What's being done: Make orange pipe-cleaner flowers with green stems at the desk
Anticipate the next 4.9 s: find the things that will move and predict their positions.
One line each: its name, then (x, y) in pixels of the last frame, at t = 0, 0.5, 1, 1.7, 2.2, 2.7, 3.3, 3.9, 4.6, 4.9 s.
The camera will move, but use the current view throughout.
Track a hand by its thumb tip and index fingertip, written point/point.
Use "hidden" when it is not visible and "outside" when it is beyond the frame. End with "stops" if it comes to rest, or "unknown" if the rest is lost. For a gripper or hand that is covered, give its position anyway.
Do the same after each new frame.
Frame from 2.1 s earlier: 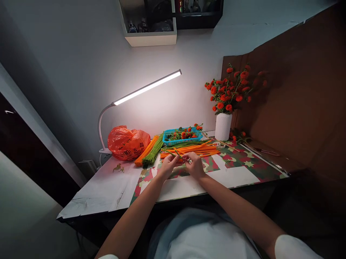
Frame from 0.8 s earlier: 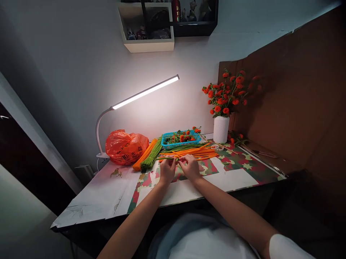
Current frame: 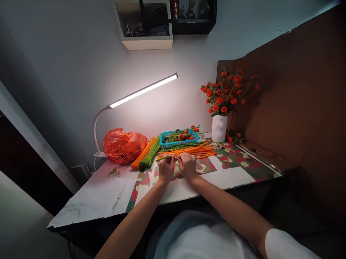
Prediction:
left hand: (175, 155)/(175, 158) (175, 156)/(175, 158) (180, 160)/(183, 162) (180, 160)/(177, 158) (177, 160)/(176, 159) stops

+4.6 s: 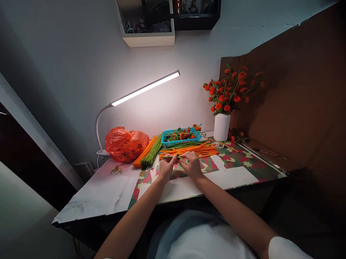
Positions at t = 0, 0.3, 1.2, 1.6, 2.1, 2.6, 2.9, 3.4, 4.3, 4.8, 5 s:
right hand: (178, 159)/(179, 159) (179, 156)/(180, 159) (178, 156)/(180, 158) (178, 158)/(179, 161) (180, 159)/(178, 159) (183, 157)/(182, 159) (180, 156)/(182, 160) (181, 155)/(183, 157) (181, 159)/(184, 165) (182, 160)/(182, 159) (183, 159)/(181, 160)

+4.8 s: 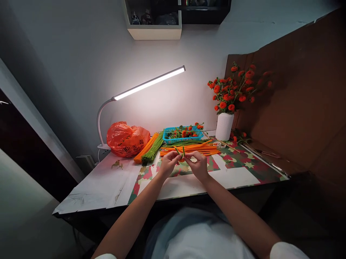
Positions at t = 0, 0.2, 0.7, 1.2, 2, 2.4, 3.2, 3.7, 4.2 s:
right hand: (184, 157)/(183, 157) (185, 157)/(183, 158) (185, 158)/(183, 160) (184, 157)/(181, 159) (183, 156)/(190, 158) (183, 157)/(185, 156) (182, 155)/(182, 159) (182, 156)/(184, 160) (183, 155)/(183, 153)

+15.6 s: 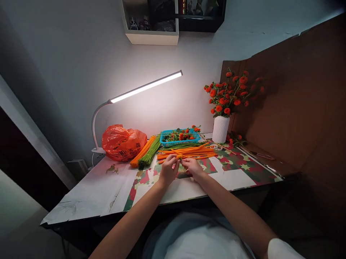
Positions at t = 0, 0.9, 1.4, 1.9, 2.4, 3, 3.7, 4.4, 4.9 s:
left hand: (179, 160)/(179, 166) (181, 160)/(179, 158) (179, 159)/(176, 159) (180, 160)/(178, 164) (178, 158)/(177, 157) (179, 163)/(179, 163) (179, 159)/(179, 160) stops

